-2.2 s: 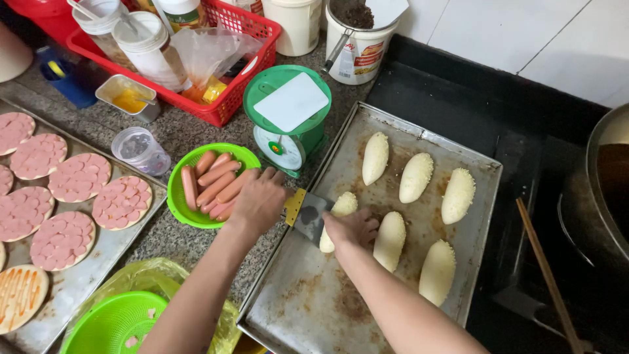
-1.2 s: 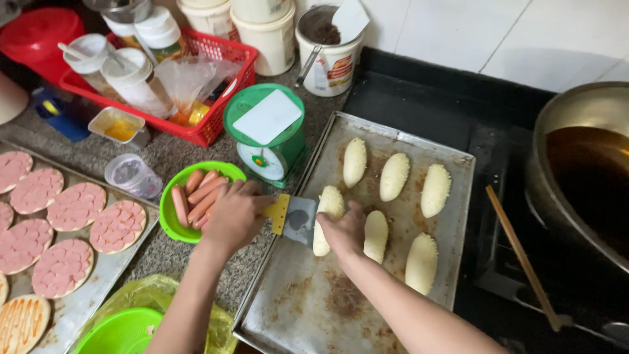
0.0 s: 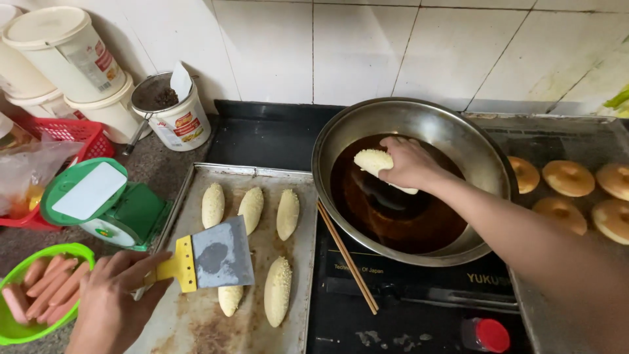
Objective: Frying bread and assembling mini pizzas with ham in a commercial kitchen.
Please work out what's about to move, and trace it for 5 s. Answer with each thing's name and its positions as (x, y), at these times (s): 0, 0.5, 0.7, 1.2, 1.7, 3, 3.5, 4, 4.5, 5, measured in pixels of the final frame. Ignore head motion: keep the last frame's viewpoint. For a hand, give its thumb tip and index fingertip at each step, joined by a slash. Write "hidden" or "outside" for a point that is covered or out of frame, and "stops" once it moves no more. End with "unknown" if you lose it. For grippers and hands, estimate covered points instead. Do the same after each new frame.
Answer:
yellow-handled metal scraper: (196, 262) (197, 262) (196, 261) (186, 264) (144, 283) (174, 280) (138, 279) (188, 279) (187, 298) (189, 300)
oval crumb-coated dough roll: (230, 295) (230, 295) (230, 295) (230, 295) (230, 295) (233, 274) (216, 253) (382, 180) (383, 202) (384, 204)
left hand: (166, 286)/(169, 256) (168, 288)/(170, 259) (167, 289)/(169, 260) (156, 291)/(158, 262) (118, 297)/(121, 280) (157, 285)/(156, 280) (103, 301)/(113, 274) (159, 308)/(158, 277) (158, 331)/(154, 299) (162, 334)/(159, 303)
right hand: (384, 175)/(385, 144) (382, 179)/(380, 147) (381, 180)/(382, 148) (377, 160)/(385, 133) (217, 210)/(224, 202) (212, 275)/(243, 258) (202, 257)/(229, 219) (382, 193)/(384, 142) (386, 212)/(377, 174) (382, 221)/(374, 175)

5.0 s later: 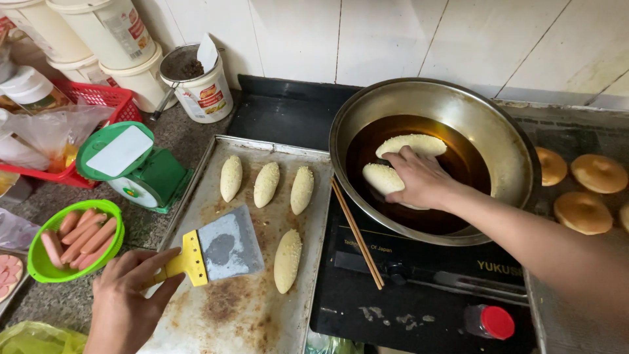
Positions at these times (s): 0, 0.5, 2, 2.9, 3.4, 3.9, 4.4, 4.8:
yellow-handled metal scraper: (203, 256) (205, 247) (255, 254) (213, 238) (231, 240) (236, 263) stops
oval crumb-coated dough roll: (287, 261) (287, 261) (298, 258) (277, 230) (433, 159) (441, 177) (435, 181) (438, 184)
left hand: (178, 282)/(176, 254) (177, 269)/(179, 244) (220, 247)/(227, 246) (173, 253)/(182, 230) (206, 267)/(205, 239) (216, 293)/(215, 263) (220, 289)/(218, 260) (218, 288)/(218, 259)
right hand: (389, 199)/(385, 154) (381, 153)/(382, 126) (273, 254)/(307, 246) (258, 233)/(284, 202) (437, 165)/(454, 112) (448, 182)/(449, 144) (440, 189)/(443, 148) (441, 178)/(453, 133)

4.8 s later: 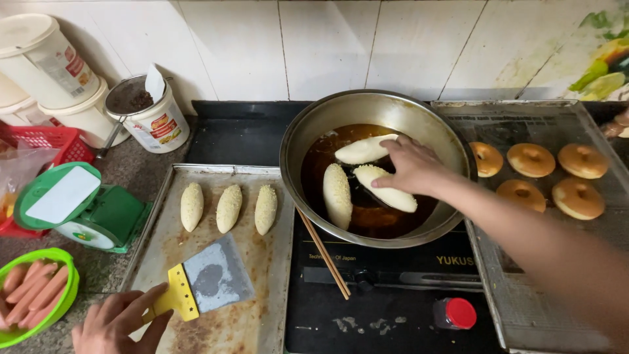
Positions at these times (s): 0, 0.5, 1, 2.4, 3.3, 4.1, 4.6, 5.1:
yellow-handled metal scraper: (192, 287) (269, 312) (361, 339) (375, 322) stops
oval crumb-coated dough roll: (385, 188) (394, 198) stops
wooden chopstick: (321, 254) (321, 254) (321, 254) (323, 249) hidden (320, 177) (302, 176) (319, 178)
wooden chopstick: (325, 252) (325, 252) (325, 252) (326, 247) hidden (426, 137) (388, 160) (374, 164)
left hand: (165, 321)/(163, 292) (238, 332)/(247, 307) outside/(345, 334) (354, 294)/(359, 271) (417, 180)/(412, 149) (337, 170)/(338, 170) (316, 168)/(315, 169) (335, 141)/(329, 151)
right hand: (374, 186)/(383, 141) (420, 153)/(434, 131) (507, 237)/(517, 213) (536, 203)/(521, 187) (391, 162)/(387, 149) (448, 117)/(439, 125) (406, 144)/(396, 151) (389, 151)/(381, 154)

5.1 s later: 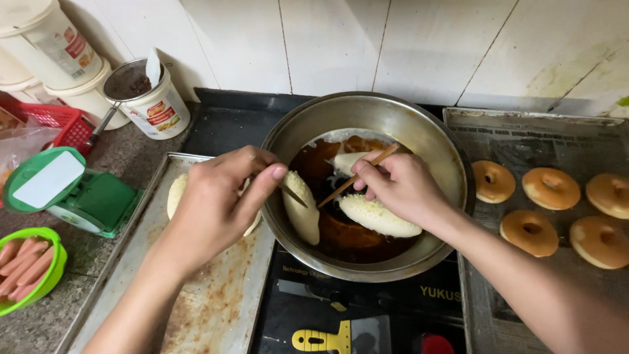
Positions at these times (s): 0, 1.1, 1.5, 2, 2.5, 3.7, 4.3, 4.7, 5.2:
oval crumb-coated dough roll: (301, 207) (313, 219) (306, 205) (308, 205) (308, 203) (318, 204) stops
wooden chopstick: (289, 191) (337, 160) (266, 161) (275, 176) (276, 175) (343, 216) (347, 203) (347, 201) (265, 182)
wooden chopstick: (358, 176) (365, 169) (367, 166) (370, 167) (367, 167) (451, 180) (439, 175) (440, 176) (449, 175)
left hand: (280, 168)/(278, 176) (348, 169)/(332, 176) (262, 137)/(257, 148) (280, 161)/(268, 175) (278, 159)/(272, 164) (352, 213)/(338, 220) (347, 201)/(337, 201) (349, 201)/(335, 204) (245, 173)/(231, 204)
right hand: (361, 172)/(355, 173) (363, 168)/(357, 168) (369, 162)/(362, 161) (373, 163)/(366, 160) (369, 164)/(364, 162) (457, 179)/(443, 177) (445, 174)/(436, 169) (449, 174)/(438, 170) (461, 175)/(449, 168)

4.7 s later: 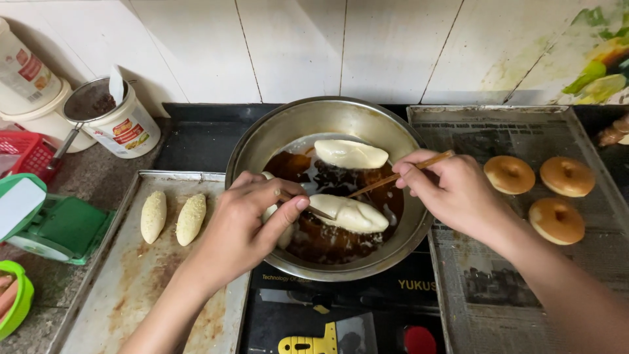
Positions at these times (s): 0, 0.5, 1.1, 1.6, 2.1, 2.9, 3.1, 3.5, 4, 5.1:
oval crumb-coated dough roll: (278, 210) (278, 210) (275, 207) (293, 184) stops
oval crumb-coated dough roll: (347, 213) (360, 214) stops
wooden chopstick: (307, 206) (226, 195) (209, 201) (270, 157) (331, 155) (338, 154) (339, 153) (327, 156) (276, 150) (216, 178)
wooden chopstick: (399, 176) (407, 174) (407, 161) (392, 150) (390, 145) (395, 138) (394, 138) (394, 141) (394, 142) (389, 132)
left hand: (307, 206)/(296, 210) (205, 187)/(194, 219) (201, 196)/(198, 195) (270, 171)/(261, 186) (321, 178)/(317, 171) (323, 177)/(327, 169) (326, 177)/(329, 169) (314, 177)/(316, 170) (264, 165)/(267, 159) (212, 189)/(220, 179)
right hand: (406, 174)/(398, 171) (417, 173)/(407, 168) (416, 162)/(407, 154) (393, 148)/(386, 147) (394, 143)/(388, 142) (402, 139)/(394, 142) (402, 138)/(394, 142) (399, 143)/(392, 144) (400, 143)/(393, 147) (374, 132)/(364, 122)

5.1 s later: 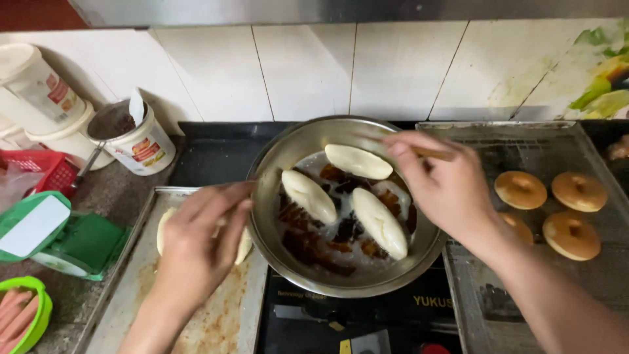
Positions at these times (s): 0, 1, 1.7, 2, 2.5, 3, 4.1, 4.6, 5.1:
wooden chopstick: (252, 189) (168, 326) (254, 310) (278, 282) (285, 282) stops
wooden chopstick: (411, 148) (175, 322) (258, 308) (281, 280) (288, 280) stops
left hand: (246, 199)/(253, 190) outside outside/(269, 348) (296, 335)/(292, 320) outside/(252, 353) outside outside outside outside
right hand: (396, 148)/(387, 139) outside outside (395, 329)/(373, 304) outside/(362, 332) outside outside outside outside

